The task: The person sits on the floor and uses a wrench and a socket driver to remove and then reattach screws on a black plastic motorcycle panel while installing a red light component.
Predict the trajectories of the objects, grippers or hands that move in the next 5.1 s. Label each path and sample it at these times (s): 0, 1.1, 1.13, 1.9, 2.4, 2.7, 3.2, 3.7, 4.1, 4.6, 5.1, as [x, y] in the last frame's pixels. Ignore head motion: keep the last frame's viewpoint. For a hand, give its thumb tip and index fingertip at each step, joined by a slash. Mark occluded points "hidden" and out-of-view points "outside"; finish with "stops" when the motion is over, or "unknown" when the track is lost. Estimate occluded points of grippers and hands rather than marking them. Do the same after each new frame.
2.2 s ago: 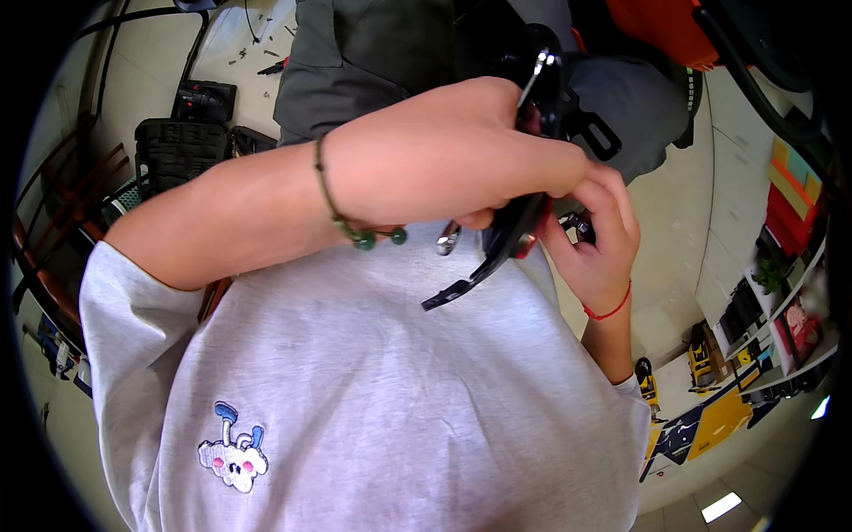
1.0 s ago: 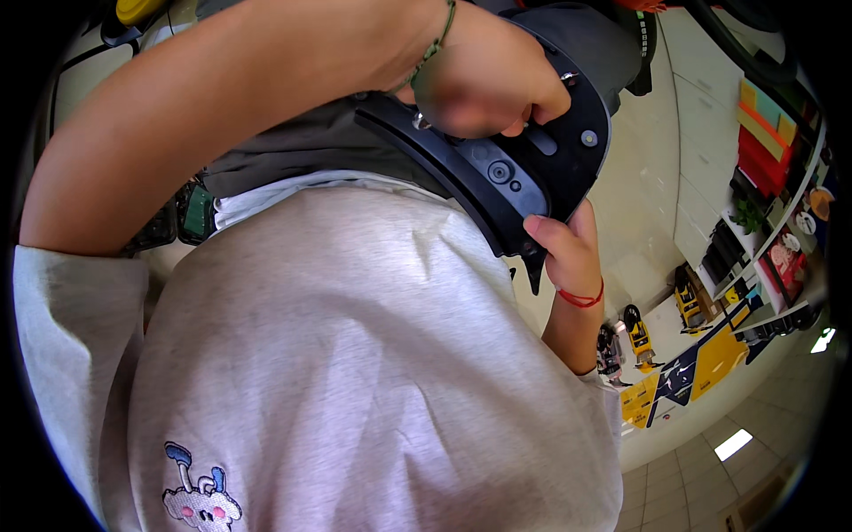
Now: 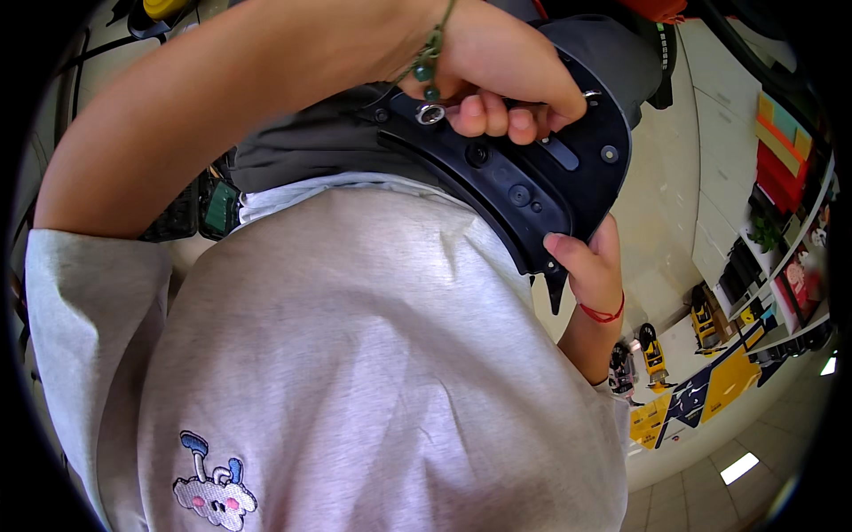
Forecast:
black plastic panel with red light: [519, 162] [369, 76] [351, 72] [262, 101] [255, 108] [264, 105] [280, 104] [287, 102] stops
silver combination wrench: [437, 113] [308, 189] [295, 193] hidden hidden hidden hidden hidden hidden hidden hidden
silver bolt with blue thread: hidden hidden hidden [304, 90] [296, 77] [305, 77] [315, 95] [314, 102] [324, 99] [318, 115] [311, 108]
left hand: [571, 130]/[545, 130] [361, 64]/[376, 43] [315, 69]/[351, 42] [147, 147]/[238, 58] [158, 131]/[236, 62] [180, 116]/[248, 63] [198, 139]/[261, 89] [209, 133]/[261, 92] [212, 134]/[266, 89] [213, 145]/[267, 93] [209, 146]/[257, 105]
right hand: [553, 237]/[547, 176] [317, 232]/[422, 99] [307, 243]/[410, 100] [354, 118]/[348, 93] [342, 94]/[334, 79] [338, 79]/[336, 58] [352, 113]/[341, 99] [334, 102]/[332, 71] [338, 96]/[330, 69] [338, 118]/[321, 87] [338, 110]/[337, 93]

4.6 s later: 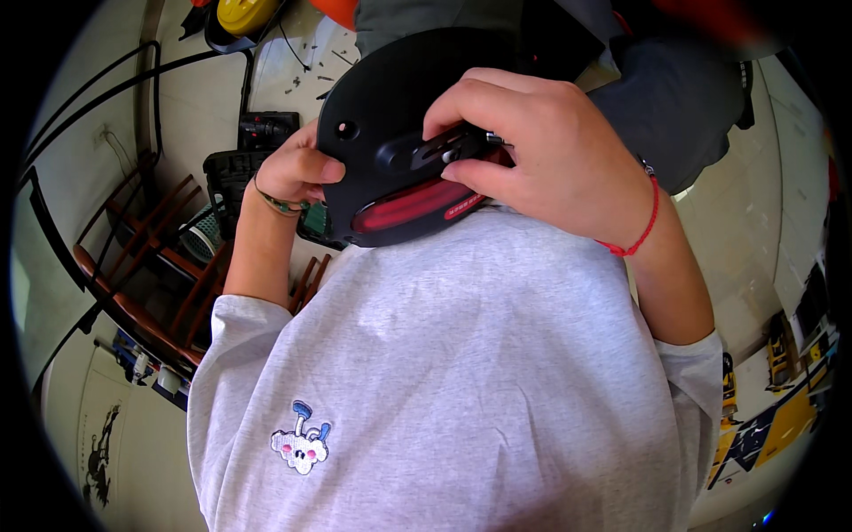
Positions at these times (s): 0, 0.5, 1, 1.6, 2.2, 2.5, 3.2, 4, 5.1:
black plastic panel with red light: [407, 133] [405, 128] [409, 123] [458, 103] [553, 117] [576, 125] [594, 135] [599, 148] [577, 124]
silver combination wrench: hidden hidden hidden [385, 184] [503, 132] [537, 143] [561, 174] [574, 211] [531, 138]
black L-shaped socket driver: [495, 138] hidden hidden hidden [609, 186] [625, 193] [634, 213] [627, 249] [626, 188]
silver bolt with blue thread: [449, 156] [441, 148] [440, 135] [495, 118] [579, 151] [591, 158] [608, 173] hidden [598, 158]
left hand: [334, 170]/[383, 120] [327, 169]/[372, 130] [333, 175]/[378, 143] [409, 145]/[413, 141] [500, 192]/[520, 180] [537, 204]/[547, 186] [560, 221]/[572, 198] [557, 243]/[592, 185] [531, 196]/[540, 184]
right hand: [467, 158]/[451, 129] [465, 150]/[467, 137] [479, 157]/[467, 145] [505, 130]/[524, 125] [586, 168]/[599, 180] [593, 176]/[600, 187] [625, 168]/[605, 199] [611, 189]/[603, 205] [600, 176]/[601, 179]

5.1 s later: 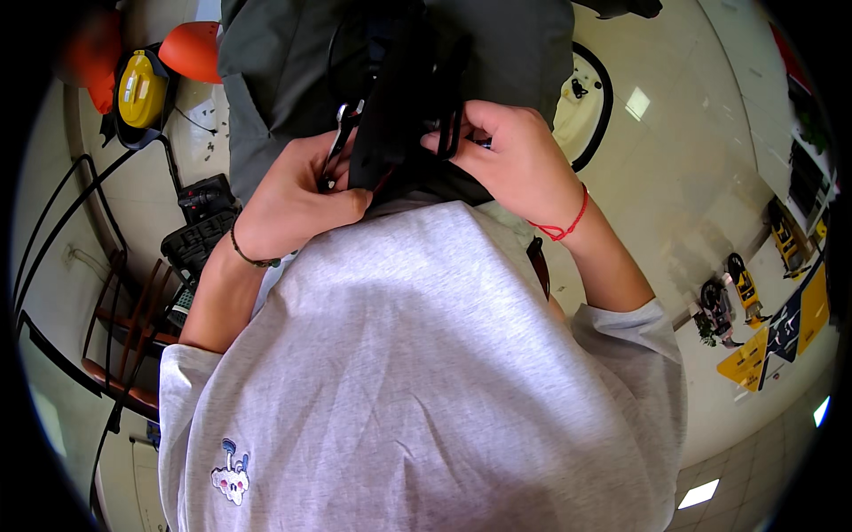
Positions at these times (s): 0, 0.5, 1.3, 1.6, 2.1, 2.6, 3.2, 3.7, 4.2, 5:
black plastic panel with red light: [393, 100] [391, 98] [368, 100] [368, 100] [382, 95] [366, 84] [353, 86] [348, 85] [347, 85] [358, 88]
silver combination wrench: [338, 144] [344, 143] [287, 62] [350, 65] [335, 125] [312, 97] [293, 94] [284, 98] [284, 99] [303, 106]
black L-shaped socket driver: [482, 140] [475, 137] [449, 116] [458, 115] [534, 131] [511, 115] [507, 121] [500, 127] [486, 130] [500, 125]
silver bolt with blue thread: [431, 124] [432, 113] hidden hidden [421, 105] [411, 101] [401, 100] [393, 100] [390, 98] [400, 96]
left hand: [362, 199]/[367, 183] [377, 193]/[380, 171] [317, 79]/[317, 59] [347, 74]/[351, 53] [386, 163]/[378, 144] [357, 157]/[359, 155] [342, 152]/[335, 160] [332, 152]/[323, 167] [334, 151]/[325, 164] [346, 144]/[332, 157]
right hand: [438, 141]/[452, 142] [439, 131]/[464, 131] [418, 109]/[430, 107] [431, 109]/[435, 99] [630, 93]/[616, 76] [608, 83]/[594, 70] [601, 98]/[587, 80] [580, 99]/[543, 76] [525, 152]/[520, 138] [544, 133]/[530, 114]

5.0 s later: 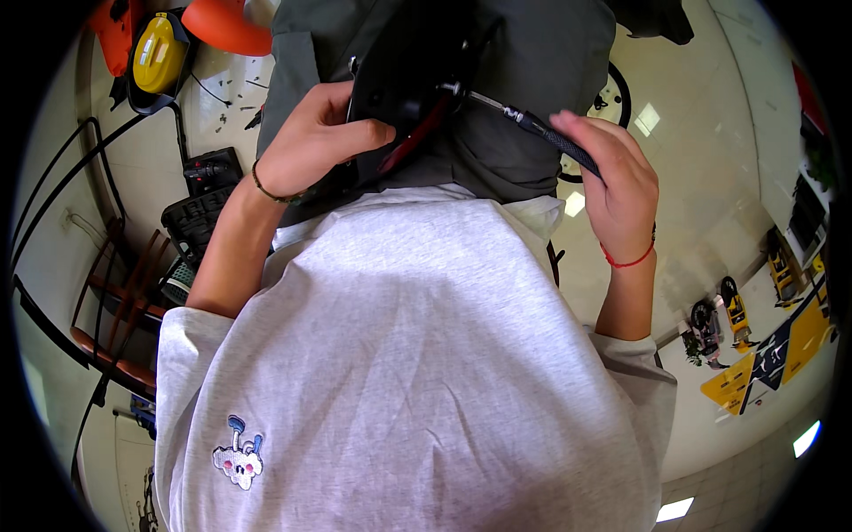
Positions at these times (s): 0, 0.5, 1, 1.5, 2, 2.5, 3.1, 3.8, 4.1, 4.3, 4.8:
silver combination wrench: [351, 82] [354, 82] [353, 72] [348, 66] [351, 67] [342, 62] stops
black L-shaped socket driver: [543, 130] [544, 113] [549, 102] [553, 118] [551, 117] [543, 113] [541, 110] [540, 112] [543, 108] stops
right hand: [583, 144]/[573, 124] [608, 131]/[591, 124] [626, 116]/[605, 115] [593, 130]/[588, 104] [562, 124]/[561, 98] [547, 112]/[545, 87] [558, 116]/[566, 93] [566, 109]/[564, 84] [554, 111]/[554, 90] [560, 118]/[568, 89] [556, 112]/[559, 89]

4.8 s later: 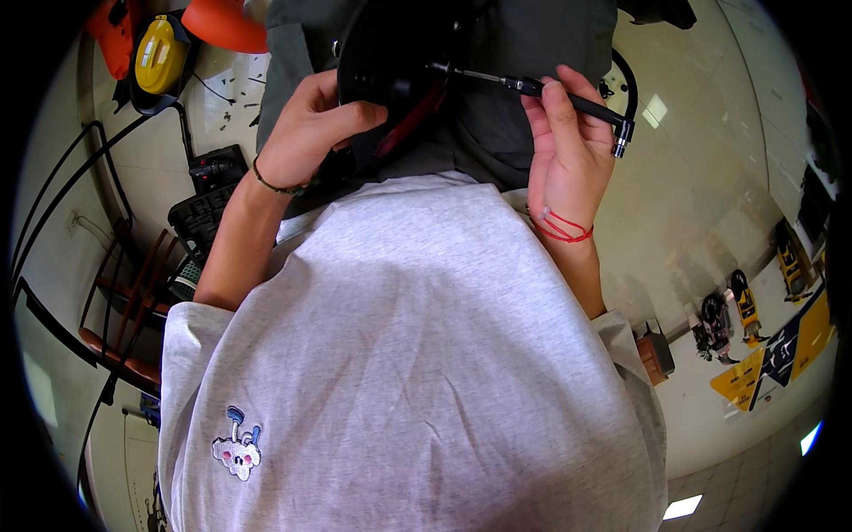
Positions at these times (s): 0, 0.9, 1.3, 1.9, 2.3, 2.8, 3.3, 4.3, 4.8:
black plastic panel with red light: [395, 60] [413, 66] [414, 66] [413, 68] [419, 71] [425, 71] [430, 75] [409, 73] [394, 72]
silver combination wrench: [337, 49] [355, 81] [358, 84] [359, 86] [365, 94] [371, 97] [377, 105] [357, 105] [331, 72]
black L-shaped socket driver: [549, 92] [514, 94] [518, 87] [515, 84] [527, 78] [533, 82] [522, 110] [532, 77] [518, 73]
silver bolt with blue thread: [443, 66] [456, 75] [457, 72] [455, 75] [463, 79] [471, 81] [472, 87] [468, 74] [452, 69]
left hand: [379, 111]/[377, 115] [395, 121]/[395, 117] [401, 121]/[398, 121] [399, 121]/[397, 120] [406, 129]/[403, 125] [409, 136]/[401, 132] [414, 144]/[409, 136] [404, 139]/[401, 134] [394, 132]/[394, 129]
right hand: [557, 92]/[559, 70] [466, 94]/[466, 94] [472, 82]/[474, 83] [474, 83]/[476, 78] [484, 85]/[481, 81] [491, 91]/[488, 80] [500, 92]/[489, 87] [479, 88]/[490, 75] [466, 80]/[477, 67]

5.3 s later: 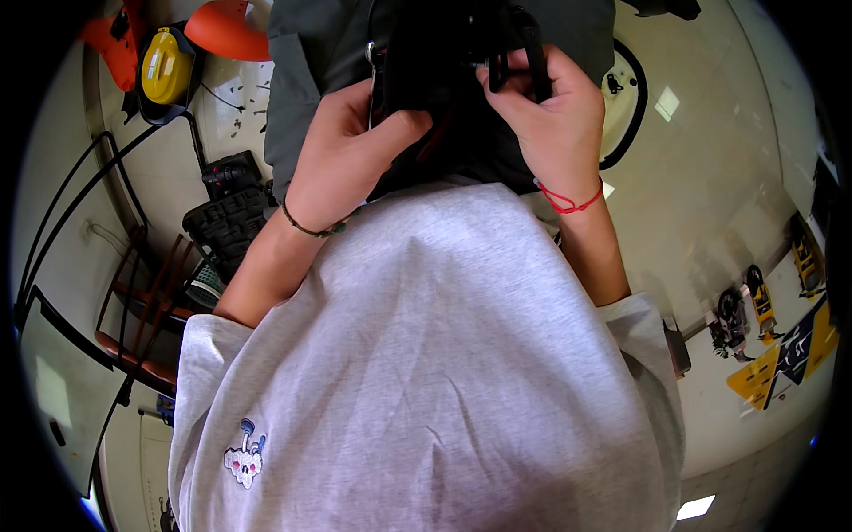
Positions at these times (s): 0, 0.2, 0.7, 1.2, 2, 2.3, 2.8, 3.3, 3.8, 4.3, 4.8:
black plastic panel with red light: [426, 69] [434, 66] [438, 61] [417, 43] stops
silver combination wrench: [371, 96] [382, 93] [371, 80] [511, 33] [333, 122] [317, 126] [297, 130] [325, 127] [296, 129] [305, 126] [307, 125]
black L-shaped socket driver: [537, 66] [539, 62] [531, 71] [541, 70] [515, 85] [492, 95] [479, 94] [444, 115] [497, 98] [490, 117] [500, 108]
silver bolt with blue thread: [477, 65] [482, 64] [480, 69] [470, 74] [444, 88] [427, 116] [409, 121] [402, 114] [424, 125] [436, 129] [446, 125]
small silver nut: hidden hidden hidden hidden [399, 96] [390, 101] [379, 101] [387, 112] [396, 122] [413, 126] [419, 121]
left hand: [422, 116]/[422, 123] [433, 119]/[432, 120] [429, 107]/[417, 84] [478, 68]/[503, 24] [341, 60]/[424, 47] [366, 102]/[406, 63] [359, 116]/[387, 85] [372, 126]/[403, 90] [383, 130]/[385, 116] [399, 137]/[397, 122] [391, 121]/[402, 107]
right hand: [485, 78]/[498, 66] [489, 73]/[500, 64] [488, 83]/[498, 70] [491, 73]/[501, 54] [463, 108]/[463, 71] [446, 129]/[447, 92] [429, 137]/[433, 101] [426, 132]/[438, 103] [445, 141]/[451, 111] [447, 153]/[459, 114] [465, 131]/[473, 108]

